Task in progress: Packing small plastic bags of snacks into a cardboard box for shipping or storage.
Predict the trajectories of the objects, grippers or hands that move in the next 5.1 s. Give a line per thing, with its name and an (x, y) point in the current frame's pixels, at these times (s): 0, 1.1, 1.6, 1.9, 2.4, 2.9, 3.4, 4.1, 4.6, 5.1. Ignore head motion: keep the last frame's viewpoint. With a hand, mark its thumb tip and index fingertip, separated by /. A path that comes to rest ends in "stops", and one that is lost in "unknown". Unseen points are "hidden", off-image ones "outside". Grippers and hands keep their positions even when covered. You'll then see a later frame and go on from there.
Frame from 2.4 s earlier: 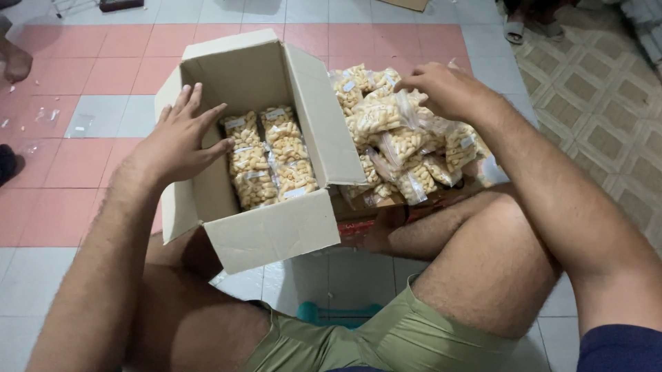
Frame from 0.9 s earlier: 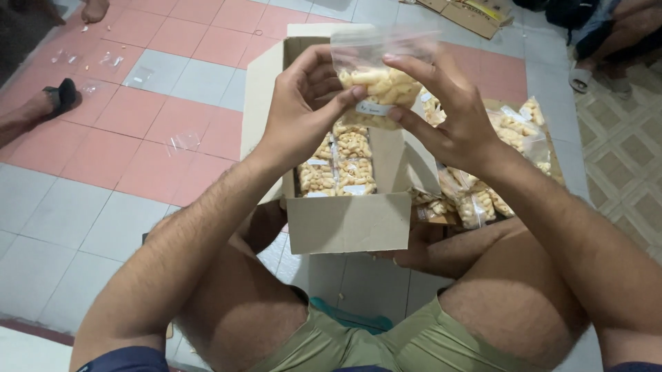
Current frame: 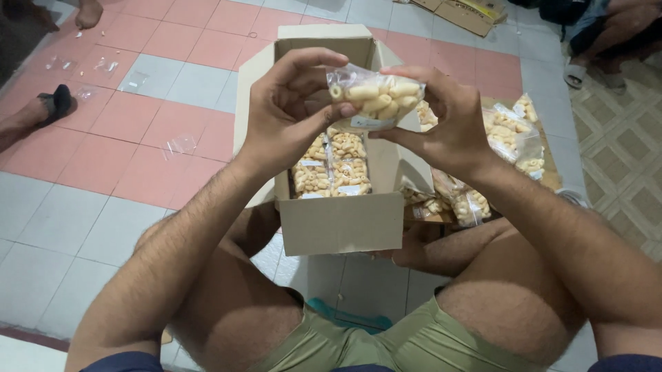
small clear bag of snacks: (376, 96) (365, 95) (359, 119) (356, 117) (339, 138) (345, 138) (350, 146) stops
small clear bag of snacks: hidden hidden hidden hidden hidden hidden (455, 132) (455, 132) (459, 134) (489, 117)
left hand: (355, 108)/(343, 66) (363, 125)/(353, 92) (356, 134)/(346, 126) (353, 172)/(326, 141) (321, 232)/(307, 214) (318, 228)/(303, 209) (306, 159)/(303, 135) (325, 138)/(323, 115) (329, 144)/(332, 118) (339, 144)/(341, 119)
right hand: (370, 139)/(389, 72) (362, 126)/(358, 98) (357, 146)/(356, 91) (362, 138)/(354, 88) (348, 150)/(323, 124) (356, 151)/(339, 126) (424, 102)/(411, 77) (470, 134)/(449, 118) (465, 136)/(468, 128) (496, 88)/(511, 81)

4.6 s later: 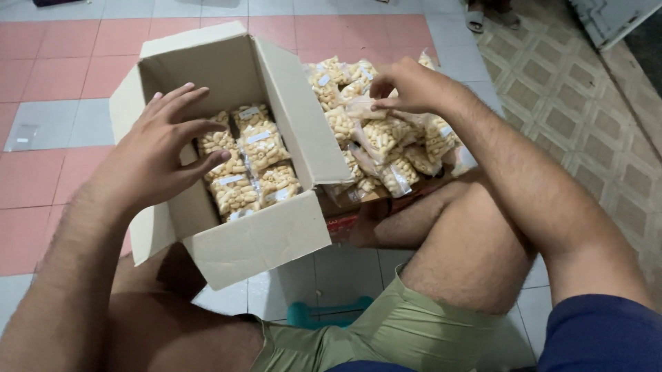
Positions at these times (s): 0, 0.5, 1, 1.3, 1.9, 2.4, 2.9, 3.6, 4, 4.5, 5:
small clear bag of snacks: (367, 110) (380, 89) (295, 124) (281, 131) (252, 118) (251, 111) (248, 111) (263, 118) (270, 99) (258, 118) (314, 73)
left hand: (227, 160)/(225, 130) (234, 158)/(232, 130) (273, 135)/(260, 102) (243, 113)/(241, 106) (222, 108)/(221, 102) (217, 105)/(221, 105) (204, 100)/(219, 131) (223, 130)/(250, 109) (260, 130)/(245, 79) (267, 137)/(236, 84) (270, 223)/(265, 167)
right hand: (373, 110)/(374, 101) (378, 58)/(388, 48) (301, 74)/(321, 63) (297, 80)/(311, 68) (273, 137)/(249, 97) (269, 144)/(253, 79) (264, 124)/(256, 89) (270, 123)/(257, 84) (268, 120)/(270, 71) (247, 155)/(238, 88) (308, 113)/(311, 33)

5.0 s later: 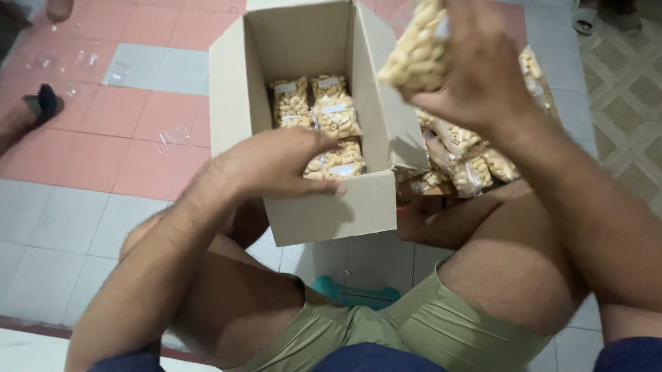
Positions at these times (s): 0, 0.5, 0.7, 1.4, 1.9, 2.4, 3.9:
small clear bag of snacks: (419, 50) (376, 66) (319, 105) (344, 164) (338, 166) (344, 150) (344, 150)
left hand: (343, 195)/(346, 139) (304, 202)/(319, 198) (303, 211)/(332, 189) (306, 190)/(317, 187) (304, 193)/(317, 190) (331, 217)/(323, 182) (385, 99)/(378, 55)
right hand: (402, 91)/(432, 4) (388, 48)/(375, 66) (323, 106)/(300, 79) (349, 142)/(318, 133) (339, 158)/(320, 170) (352, 97)/(321, 95) (434, 28)/(436, 34)

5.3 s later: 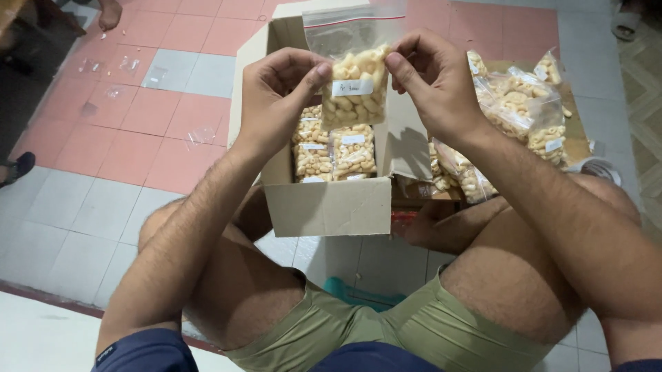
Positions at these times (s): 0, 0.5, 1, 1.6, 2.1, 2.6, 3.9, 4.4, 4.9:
small clear bag of snacks: (354, 88) (358, 90) (359, 94) (363, 98) (348, 82) (353, 78) (356, 72) (354, 96) (366, 49)
left hand: (329, 68)/(328, 68) (334, 73)/(333, 73) (334, 74)/(334, 72) (349, 91)/(346, 83) (327, 72)/(329, 64) (326, 76)/(328, 82) (347, 111)/(338, 46) (355, 128)/(347, 80) (306, 149)/(292, 93)
right hand: (387, 56)/(391, 64) (387, 53)/(386, 57) (387, 62)/(374, 57) (385, 65)/(377, 63) (359, 97)/(367, 37) (350, 107)/(365, 45) (356, 86)/(376, 32) (348, 127)/(359, 72) (377, 75)/(372, 18)

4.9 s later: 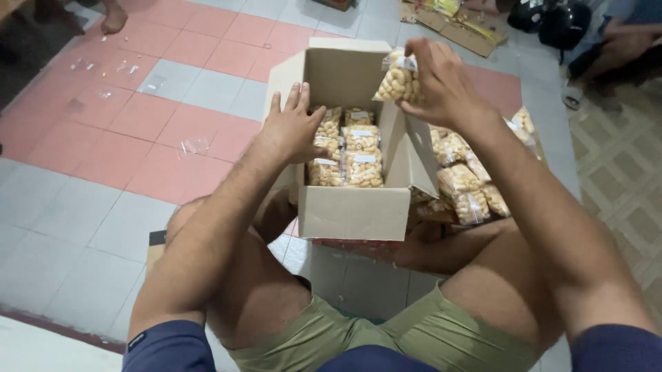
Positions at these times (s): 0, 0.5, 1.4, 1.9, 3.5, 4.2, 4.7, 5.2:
small clear bag of snacks: (398, 80) (354, 110) (363, 118) stops
left hand: (331, 158)/(323, 109) (330, 163)/(319, 122) (333, 156)/(321, 120) (342, 179)/(351, 157) (419, 120)/(411, 83) (373, 83)/(375, 69) (369, 73)/(371, 75) (364, 68)/(365, 71)
right hand: (403, 102)/(408, 56) (352, 105)/(345, 86) (365, 105)/(360, 93) (485, 118)/(482, 109) unknown

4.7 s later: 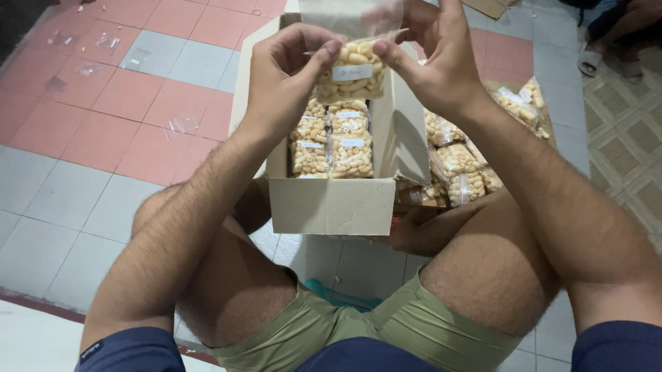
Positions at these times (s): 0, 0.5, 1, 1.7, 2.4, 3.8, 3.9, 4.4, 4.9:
small clear bag of snacks: (351, 68) (348, 65) (351, 62) (343, 54) (346, 62) (336, 135) (334, 155) (344, 168) (344, 171)
left hand: (337, 45)/(340, 47) (330, 40)/(333, 44) (335, 43)/(340, 38) (304, 32)/(318, 58) (308, 67)/(338, 32) (331, 157)/(315, 145) (322, 158)/(306, 137) (315, 159)/(312, 129) (314, 160)/(312, 129)
right hand: (372, 41)/outside (354, 73)/(353, 24) (354, 96)/(368, 8) (349, 72)/(361, 34) (354, 67)/(361, 37) (345, 162)/(330, 121) (347, 176)/(328, 141) (343, 189)/(339, 167) (342, 183)/(335, 176)

